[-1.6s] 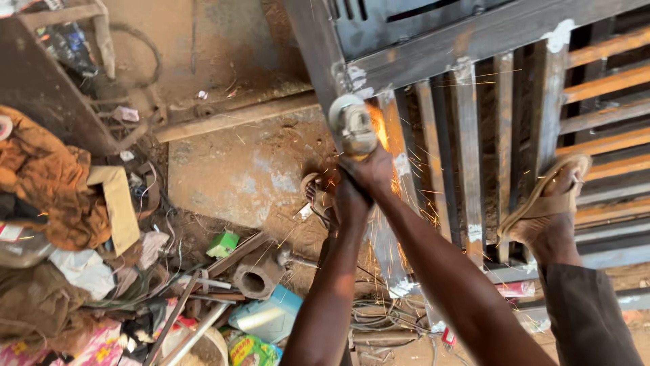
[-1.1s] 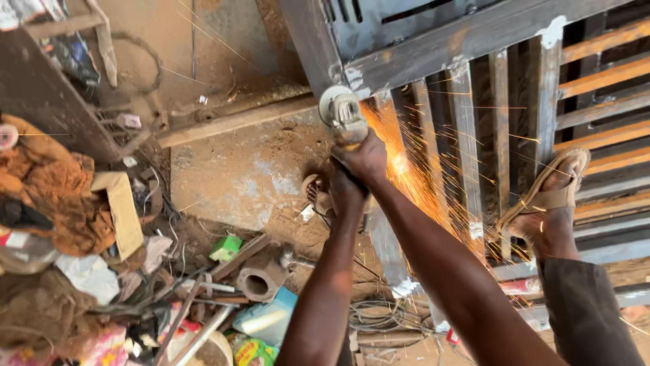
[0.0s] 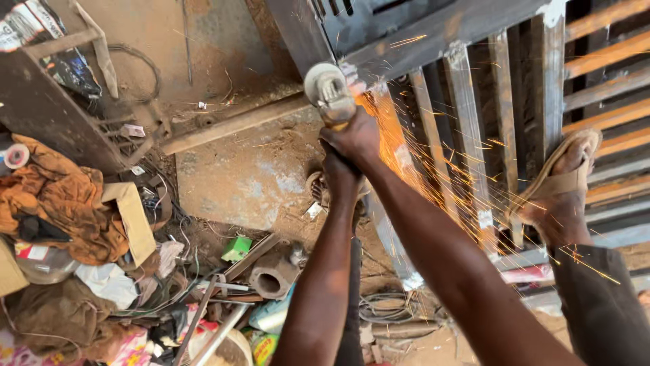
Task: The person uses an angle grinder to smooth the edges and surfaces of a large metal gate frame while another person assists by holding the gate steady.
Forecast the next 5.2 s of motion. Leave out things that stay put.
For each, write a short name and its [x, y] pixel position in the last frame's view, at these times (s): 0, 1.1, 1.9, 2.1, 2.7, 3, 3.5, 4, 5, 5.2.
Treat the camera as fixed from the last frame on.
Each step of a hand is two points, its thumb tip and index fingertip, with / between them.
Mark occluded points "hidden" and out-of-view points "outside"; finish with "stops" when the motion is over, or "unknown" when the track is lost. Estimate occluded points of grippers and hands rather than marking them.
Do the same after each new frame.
yellow and silver angle grinder: [336, 109] [327, 106] [343, 112] [340, 113] [339, 121] [348, 124] [361, 192] [333, 239] outside outside
left hand: [323, 136]/[348, 134] [343, 135]/[336, 141] [332, 134]/[352, 131] [335, 139]/[354, 134] [338, 148]/[355, 147] [372, 162]/[356, 161] [381, 233]/[346, 211] [351, 282]/[298, 260] outside outside
right hand: [323, 132]/[347, 115] [320, 129]/[344, 113] [326, 135]/[350, 120] [328, 138]/[351, 119] [330, 142]/[353, 124] [335, 143]/[360, 133] [345, 209]/[370, 188] [308, 265]/[328, 231] outside outside

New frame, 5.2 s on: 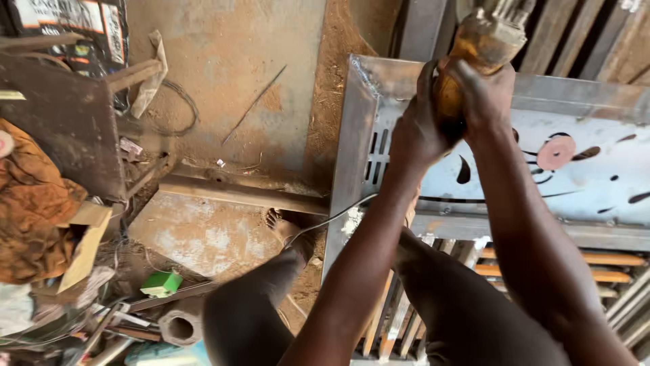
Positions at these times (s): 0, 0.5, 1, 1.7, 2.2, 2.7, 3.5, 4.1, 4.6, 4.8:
yellow and silver angle grinder: [482, 49] [415, 80] [412, 82] [399, 78] [396, 78] [392, 79] [405, 72] [402, 70] [401, 70] [410, 68]
left hand: [469, 117]/[425, 60] [447, 129]/[404, 101] [439, 130]/[397, 103] [422, 123]/[380, 98] [419, 122]/[378, 99] [417, 123]/[376, 99] [428, 124]/[389, 96] [423, 125]/[381, 92] [431, 124]/[387, 90] [430, 125]/[388, 91]
right hand: [452, 62]/[463, 45] [397, 105]/[417, 80] [391, 106]/[409, 83] [381, 102]/[393, 85] [377, 101]/[390, 86] [375, 103]/[387, 89] [384, 95]/[402, 76] [380, 94]/[401, 73] [382, 96]/[403, 72] [383, 96]/[407, 71]

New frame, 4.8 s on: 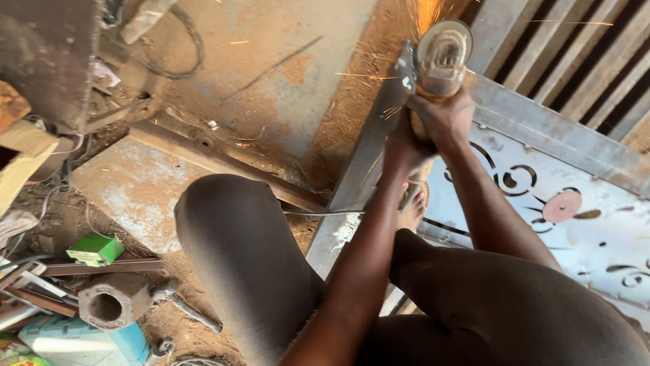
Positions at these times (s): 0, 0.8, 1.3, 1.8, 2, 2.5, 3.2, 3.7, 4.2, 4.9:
yellow and silver angle grinder: [439, 80] [441, 75] [439, 72] [442, 70] [433, 66] [442, 66] [437, 72] [442, 74] [443, 70] [451, 64]
left hand: [445, 142]/[409, 100] [465, 135]/[424, 98] [460, 136]/[420, 96] [464, 134]/[421, 95] [462, 131]/[417, 92] [466, 132]/[424, 92] [461, 134]/[421, 93] [467, 133]/[428, 94] stops
right hand: [407, 100]/[433, 84] [417, 98]/[438, 77] [412, 98]/[434, 76] [417, 94]/[438, 77] [410, 91]/[435, 68] [417, 92]/[442, 73] [416, 94]/[446, 72] [416, 98]/[441, 77] [417, 94]/[446, 74] [421, 89]/[449, 69]

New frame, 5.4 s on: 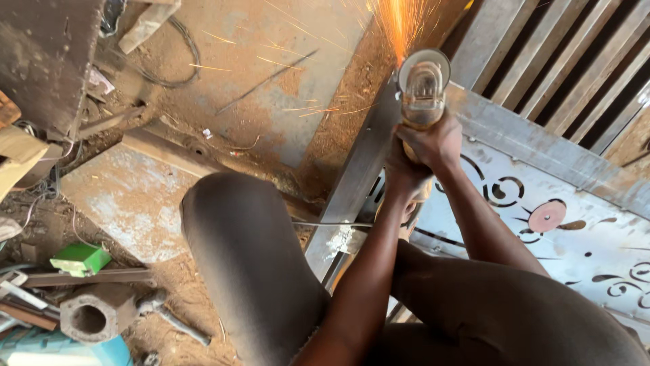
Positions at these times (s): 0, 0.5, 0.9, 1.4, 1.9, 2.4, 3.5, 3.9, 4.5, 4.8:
yellow and silver angle grinder: [422, 109] [438, 107] [438, 110] [430, 112] [424, 119] [429, 118] [422, 122] [415, 133] [425, 131] [451, 139]
left hand: [448, 161]/[409, 124] [444, 165]/[412, 129] [447, 158]/[410, 127] [443, 159]/[405, 127] [438, 164]/[405, 135] [440, 163]/[403, 132] [436, 166]/[403, 143] [435, 173]/[403, 144] [440, 177]/[406, 144] [451, 188]/[421, 151]
right hand: [403, 126]/[427, 109] [408, 126]/[432, 114] [410, 129]/[432, 116] [405, 126]/[424, 116] [400, 133]/[423, 120] [404, 131]/[425, 120] [397, 139]/[412, 127] [393, 142]/[420, 130] [402, 144]/[424, 132] [419, 151]/[447, 137]

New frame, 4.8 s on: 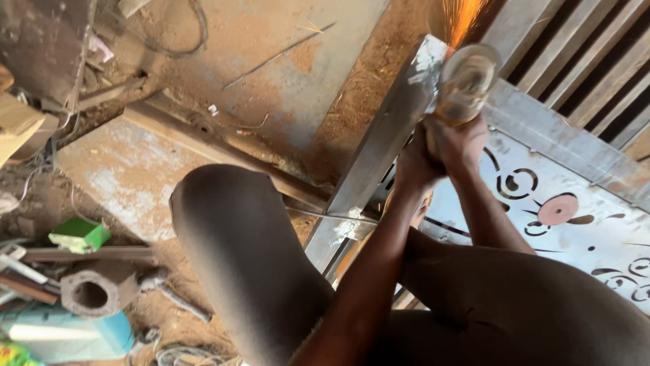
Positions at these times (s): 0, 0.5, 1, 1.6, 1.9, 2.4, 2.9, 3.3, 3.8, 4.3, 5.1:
yellow and silver angle grinder: [459, 104] [439, 110] [459, 106] [450, 99] [448, 100] [438, 96] [446, 86] [447, 85] [450, 84] [436, 89] [461, 98]
left hand: [458, 157]/[426, 117] [460, 166]/[416, 133] [464, 164]/[426, 131] [460, 160]/[423, 124] [464, 157]/[428, 117] [470, 147]/[428, 110] [468, 137]/[427, 104] [471, 136]/[427, 105] [462, 134]/[424, 103] [458, 135]/[419, 108] [465, 148]/[432, 120]
right hand: [424, 118]/[454, 101] [415, 124]/[434, 113] [424, 117]/[444, 105] [421, 118]/[444, 102] [422, 116]/[452, 101] [416, 112]/[447, 92] [417, 107]/[448, 83] [420, 103]/[452, 77] [422, 100]/[453, 82] [414, 102]/[451, 77] [428, 112]/[458, 95]

